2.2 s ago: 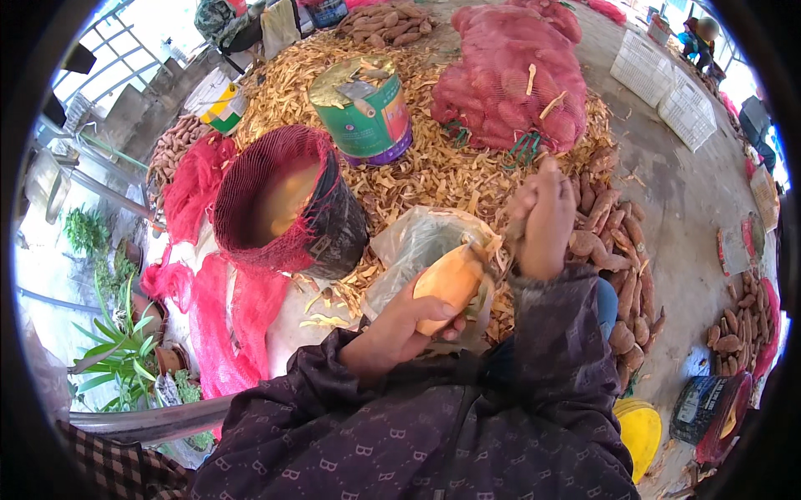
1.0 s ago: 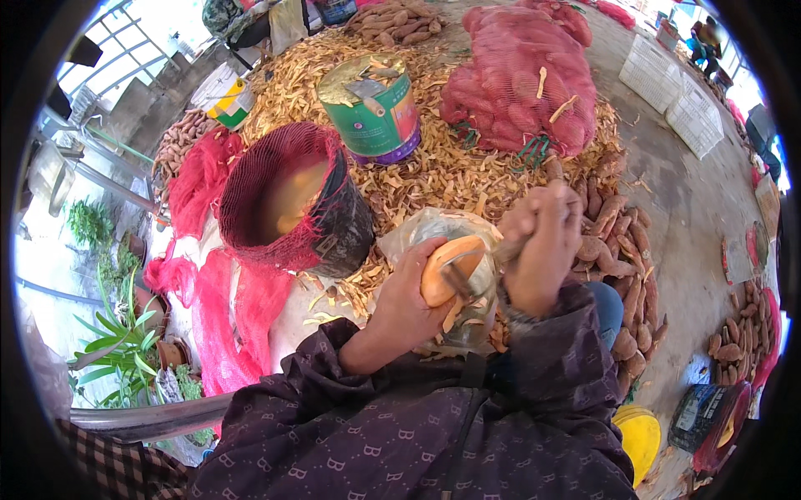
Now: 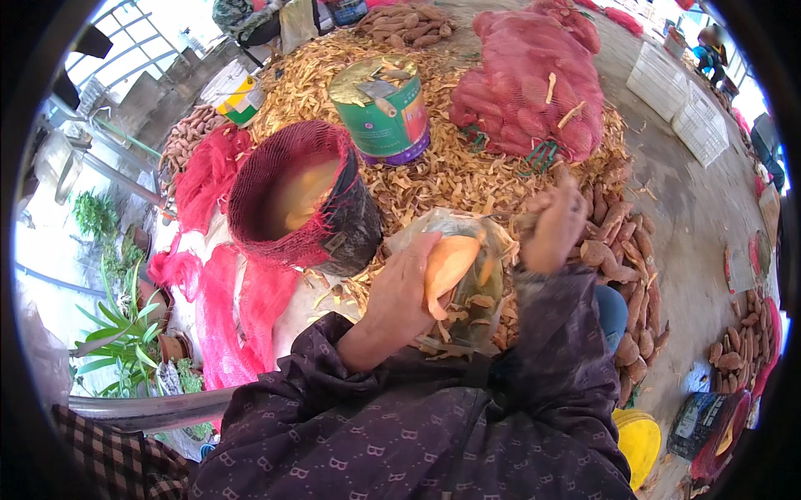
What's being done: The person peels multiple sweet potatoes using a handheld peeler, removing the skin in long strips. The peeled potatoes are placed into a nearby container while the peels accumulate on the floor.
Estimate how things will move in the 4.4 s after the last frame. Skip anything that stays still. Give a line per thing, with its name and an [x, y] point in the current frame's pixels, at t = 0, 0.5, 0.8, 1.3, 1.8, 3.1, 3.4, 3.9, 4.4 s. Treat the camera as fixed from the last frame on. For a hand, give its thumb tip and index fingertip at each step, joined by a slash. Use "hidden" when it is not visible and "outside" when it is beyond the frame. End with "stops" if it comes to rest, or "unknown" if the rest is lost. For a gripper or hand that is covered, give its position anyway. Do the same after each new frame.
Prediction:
peeled orange sweet potato: [451, 265] [443, 269] [431, 261] [445, 278] [421, 275] hidden hidden hidden hidden
metal handheld peeler: [514, 229] [506, 232] [520, 255] [501, 242] [515, 247] [590, 358] [592, 354] [590, 357] [584, 339]
small brown unpeeled sweet potato: hidden hidden hidden hidden hidden [623, 348] [621, 351] [619, 353] [613, 308]
left hand: [452, 293]/[438, 237] [446, 289]/[433, 245] [440, 282]/[419, 232] [458, 298]/[448, 249] [430, 285]/[413, 240] [452, 242]/[454, 227] stops
right hand: [573, 187]/[565, 197] [553, 184]/[548, 194] [570, 196]/[564, 205] [562, 177]/[556, 191] [556, 197]/[549, 211] [618, 349]/[605, 356] [626, 341]/[606, 349] [623, 350]/[616, 352] [608, 320]/[610, 325]

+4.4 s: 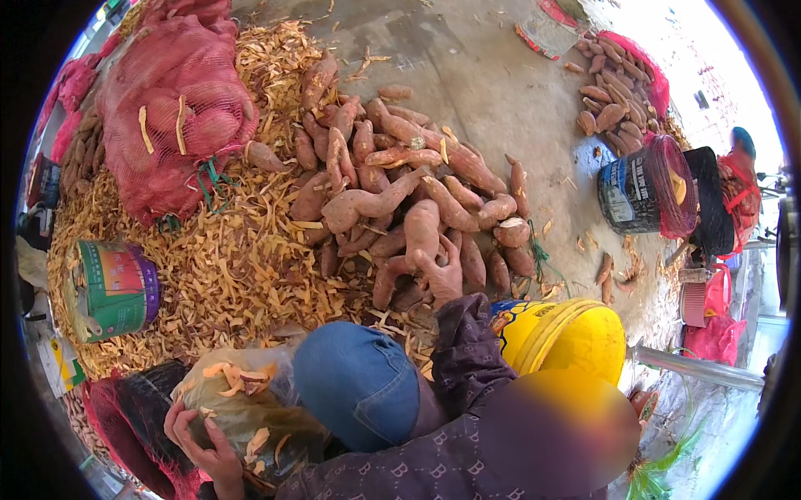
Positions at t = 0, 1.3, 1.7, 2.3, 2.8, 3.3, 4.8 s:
metal handheld peeler: [422, 287] [453, 293] [409, 322] [268, 451] [221, 397] [227, 408] [233, 375]
large reddish sweet potato with a pale patch: [512, 231] [486, 214] [382, 186] [199, 446] [174, 459] [199, 445] [196, 448]
left hand: [205, 424]/[192, 414] [207, 426]/[192, 417] [210, 421]/[194, 417] [220, 473]/[135, 443] [193, 488]/[157, 443] [230, 460]/[173, 446] [234, 462]/[162, 440]
right hand: [426, 250]/[439, 240] [502, 227]/[484, 220] [430, 222]/[398, 218] [203, 438]/[192, 403] [167, 358]/[177, 351] [195, 374]/[210, 364] [201, 326]/[218, 324]

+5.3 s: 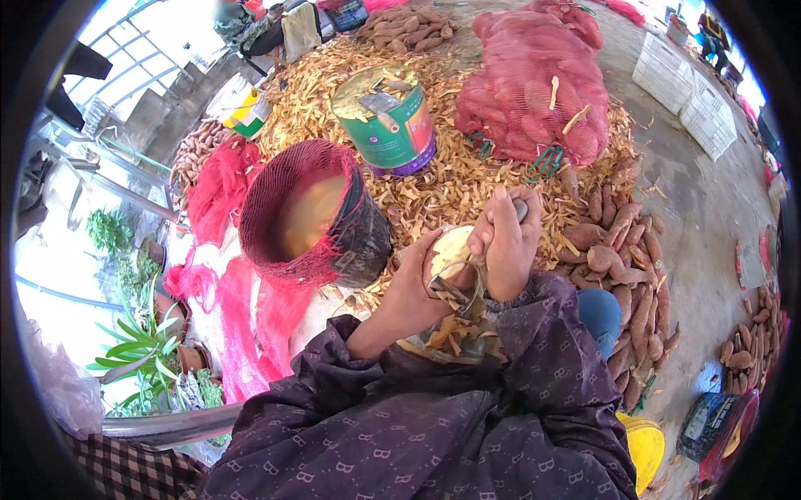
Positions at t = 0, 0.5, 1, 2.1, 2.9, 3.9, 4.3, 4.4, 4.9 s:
metal handheld peeler: [473, 266] [562, 214] [481, 271] [526, 239] [461, 279] [515, 223] [519, 222] [545, 210] [510, 216]
large reddish sweet potato with a pale patch: [451, 259] [450, 262] [448, 272] [418, 276] [431, 272] [446, 273] [453, 279] [447, 279] [437, 282]
left hand: [470, 300]/[442, 233] [464, 301]/[437, 233] [464, 308]/[437, 242] [401, 307]/[427, 250] [442, 308]/[423, 249] [457, 317]/[430, 250] [459, 317]/[434, 250] [458, 318]/[430, 249] [444, 320]/[419, 252]
right hand: [505, 190]/[508, 196] [582, 173]/[586, 183] [512, 183]/[517, 188] [548, 190]/[554, 198] [496, 185]/[499, 193] [530, 160]/[535, 167] [547, 160]/[553, 167] [559, 153]/[566, 161] [542, 159]/[550, 169]

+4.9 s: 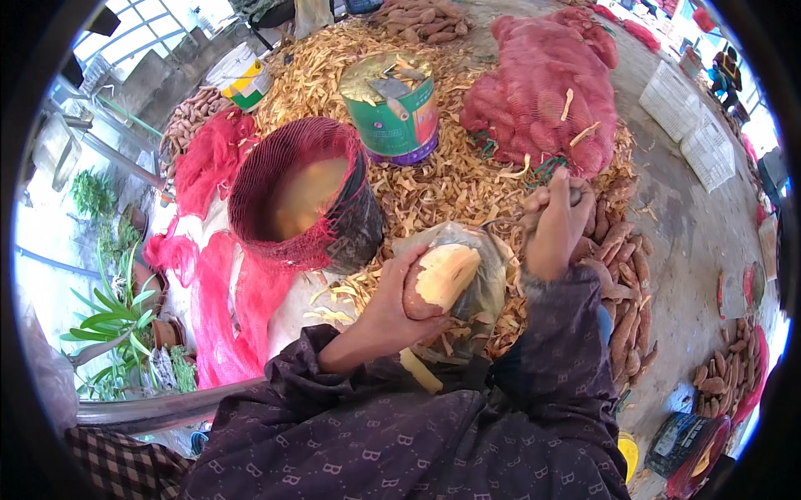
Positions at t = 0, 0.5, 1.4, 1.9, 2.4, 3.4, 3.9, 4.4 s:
metal handheld peeler: [522, 222] [543, 228] [502, 251] [540, 237] [523, 250] [515, 245] [466, 277] [464, 277]
left hand: [444, 320]/[425, 247] [454, 312]/[424, 253] [455, 323]/[430, 255] [446, 326]/[423, 262] [443, 323]/[413, 262] [443, 324]/[416, 259] [448, 317]/[422, 253] [446, 317]/[427, 253]
right hand: [562, 172]/[567, 182] [577, 181]/[579, 191] [550, 191]/[557, 197] [571, 195]/[574, 204] [559, 207]/[562, 213] [552, 192]/[557, 199] [530, 192]/[538, 200] [532, 201]/[536, 207]

